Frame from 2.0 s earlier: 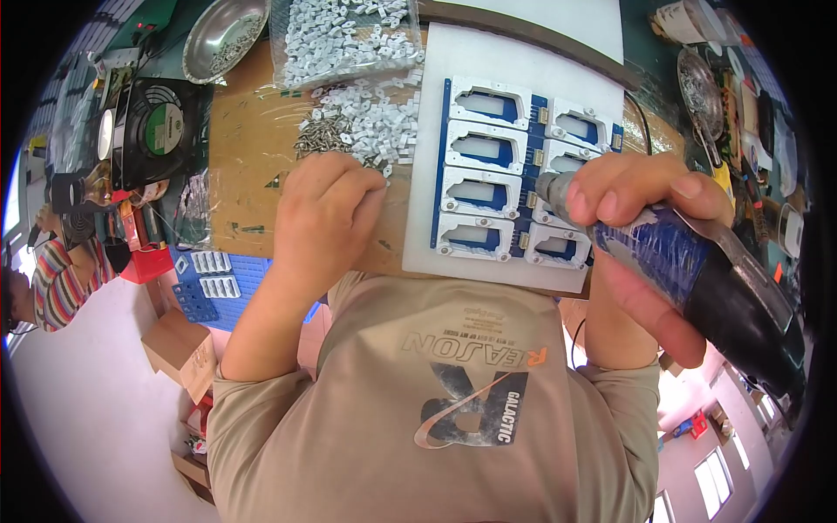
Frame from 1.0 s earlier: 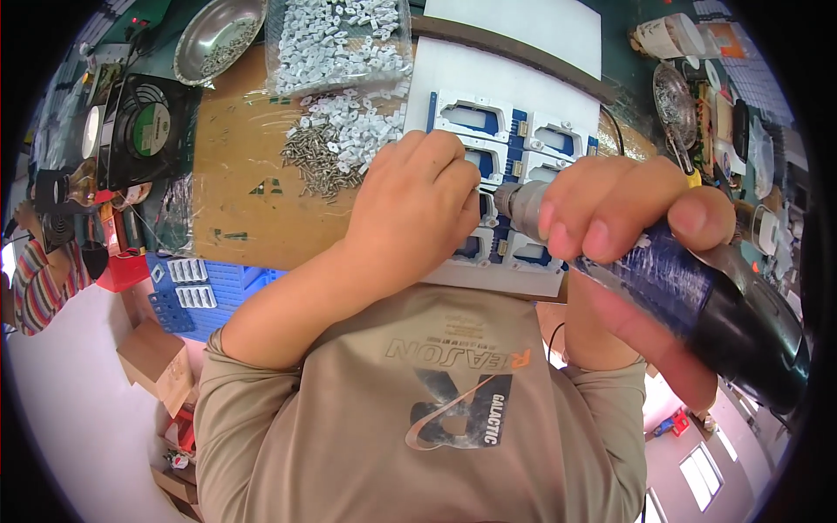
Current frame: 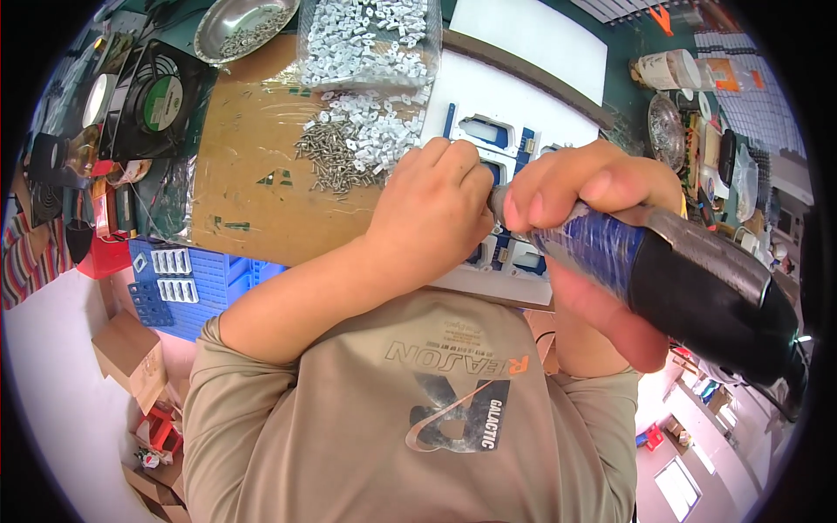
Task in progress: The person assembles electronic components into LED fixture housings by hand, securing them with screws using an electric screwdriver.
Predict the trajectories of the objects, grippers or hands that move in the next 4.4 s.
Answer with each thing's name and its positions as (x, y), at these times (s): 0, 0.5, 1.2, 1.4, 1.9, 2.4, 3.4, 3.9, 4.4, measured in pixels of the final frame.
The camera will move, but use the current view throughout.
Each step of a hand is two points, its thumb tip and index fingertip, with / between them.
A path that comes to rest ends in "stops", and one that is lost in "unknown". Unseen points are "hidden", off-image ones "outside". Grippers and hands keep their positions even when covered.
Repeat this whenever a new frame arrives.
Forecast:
blue and black electric screwdriver: (638, 265) (653, 280) (654, 259) stops
left hand: (477, 208)/(477, 195) (468, 205)/(468, 195) (368, 178)/(368, 171) (367, 197)/(369, 191) (386, 186)/(392, 175) (378, 179)/(380, 170) (365, 189)/(368, 179) (360, 203)/(364, 191) (350, 213)/(356, 198)
right hand: (639, 404)/(603, 187) (652, 401)/(654, 169) (645, 372)/(662, 184) (639, 362)/(656, 197) (619, 376)/(653, 208) (633, 376)/(659, 193) unknown

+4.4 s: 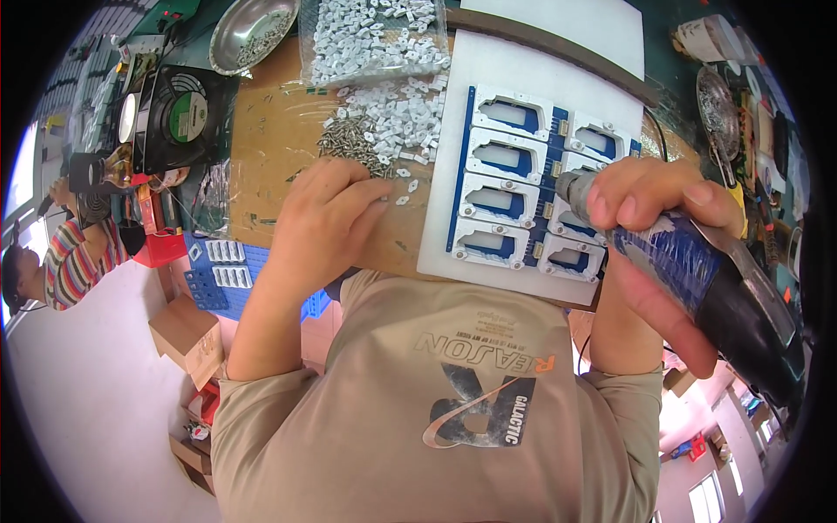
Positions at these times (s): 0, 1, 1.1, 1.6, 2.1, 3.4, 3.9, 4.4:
left hand: (381, 206)/(385, 191) (404, 179)/(406, 168) (399, 167)/(402, 155) (407, 166)/(409, 160) (414, 176)/(419, 168) (408, 214)/(410, 195) (391, 219)/(398, 209) (387, 206)/(394, 198)

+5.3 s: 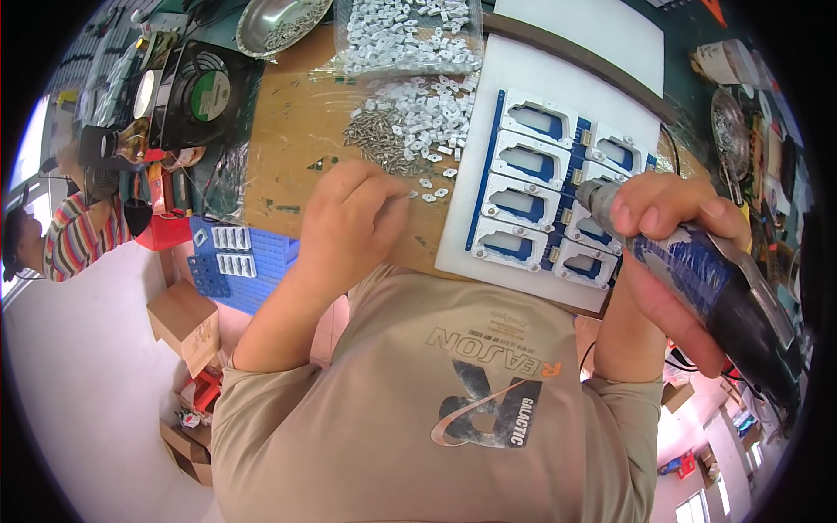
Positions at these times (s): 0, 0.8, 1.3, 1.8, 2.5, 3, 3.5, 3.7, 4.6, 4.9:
blue and black electric screwdriver: (705, 278) (703, 281) (727, 312) (733, 290) (730, 295) (724, 288) (713, 277) (713, 297) (714, 276) (713, 276)
left hand: (398, 202)/(400, 192) (399, 197)/(402, 188) (482, 203)/(496, 189) (547, 197)/(551, 184) (554, 205)/(555, 187) (557, 207)/(553, 193) (561, 204)/(556, 188) (539, 198)/(539, 184) (413, 202)/(415, 195) (418, 208)/(422, 199)
right hand: (689, 405)/(727, 196) (665, 407)/(716, 197) (701, 444)/(771, 259) (705, 438)/(762, 196) (695, 449)/(756, 199) (683, 440)/(717, 205) (672, 434)/(726, 190) (695, 447)/(766, 236) (698, 411)/(731, 182) (698, 412)/(733, 194)

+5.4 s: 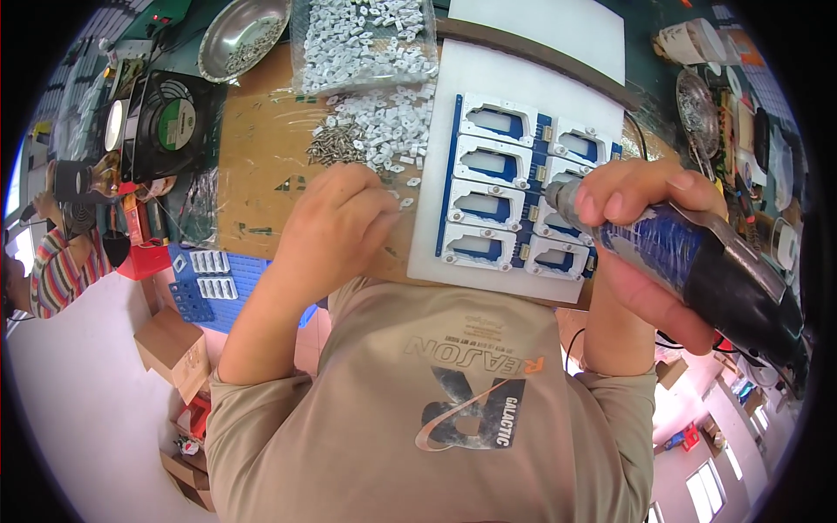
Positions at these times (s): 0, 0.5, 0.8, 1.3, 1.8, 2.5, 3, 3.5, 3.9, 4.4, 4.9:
blue and black electric screwdriver: (679, 254) (696, 270) (695, 260) (658, 235) (609, 227) (642, 239) (600, 243) (562, 233) (711, 254) (673, 245) (673, 249)
left hand: (386, 218)/(388, 209) (389, 213)/(387, 206) (429, 196)/(432, 185) (464, 180)/(460, 171) (467, 181)/(463, 169) (470, 181)/(467, 173) (467, 182)/(464, 174) (467, 185)/(461, 172) (454, 196)/(451, 186) (379, 201)/(379, 193) (360, 203)/(360, 198)
right hand: (676, 397)/(682, 173) (691, 408)/(723, 177) (700, 425)/(734, 157) (663, 416)/(649, 104) (605, 434)/(510, 132) (652, 425)/(593, 82) (593, 450)/(517, 144) (579, 409)/(507, 121) (711, 404)/(740, 162) (677, 373)/(680, 174) (675, 371)/(674, 175)

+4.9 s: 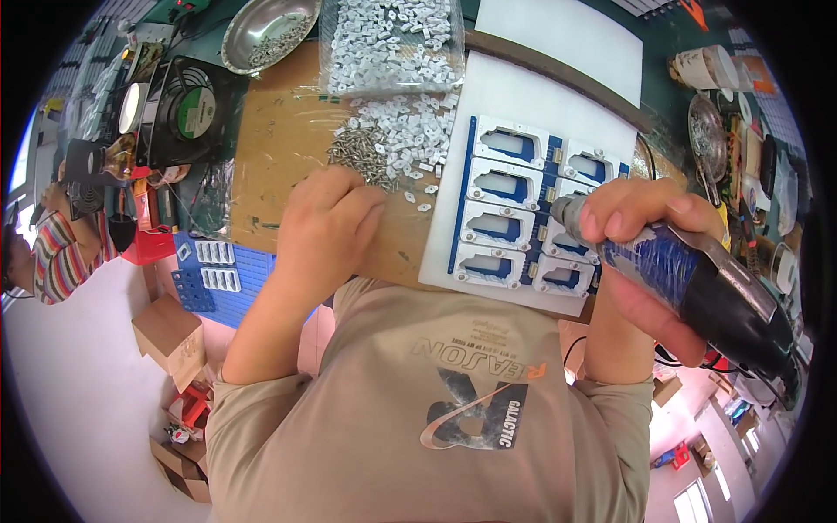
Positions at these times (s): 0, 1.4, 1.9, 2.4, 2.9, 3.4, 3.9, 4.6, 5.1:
blue and black electric screwdriver: (676, 272) (677, 276) (711, 290) (703, 238) (692, 218) (663, 215) (714, 243) (691, 243) hidden
left hand: (375, 206)/(376, 201) (416, 213)/(417, 205) (467, 191)/(475, 182) (512, 179)/(512, 167) (512, 178)/(511, 167) (513, 179)/(509, 168) (452, 167)/(454, 153) (379, 215)/(380, 207) (394, 214)/(396, 202)
right hand: (671, 386)/(683, 203) (657, 402)/(682, 194) (694, 434)/(750, 216) (699, 417)/(709, 129) (685, 404)/(671, 123) (678, 377)/(612, 114) (725, 386)/(741, 150) (703, 371)/(705, 159) unknown

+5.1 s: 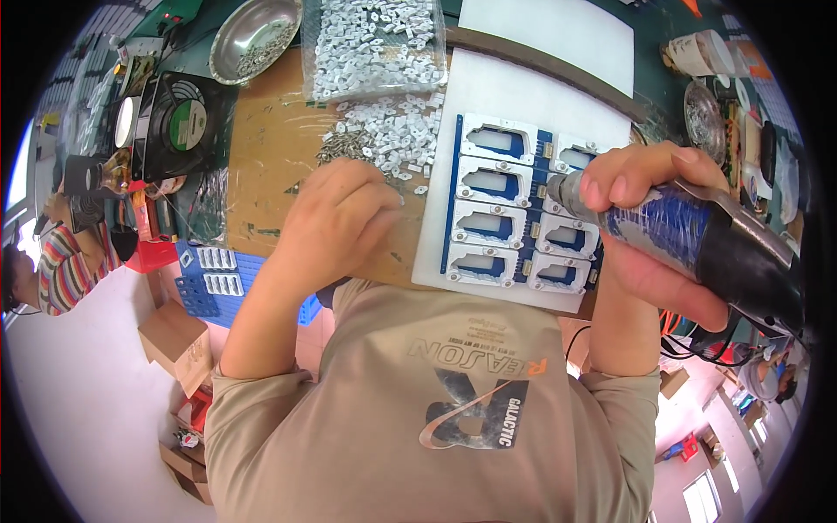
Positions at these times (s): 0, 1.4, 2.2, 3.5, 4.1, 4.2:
blue and black electric screwdriver: hidden (725, 236) (700, 203) (677, 248) (682, 239) (681, 237)
left hand: (385, 214)/(387, 203) (512, 174)/(514, 163) (524, 171)/(520, 159) (382, 201)/(382, 193) (411, 199)/(412, 191) (411, 197)/(411, 189)

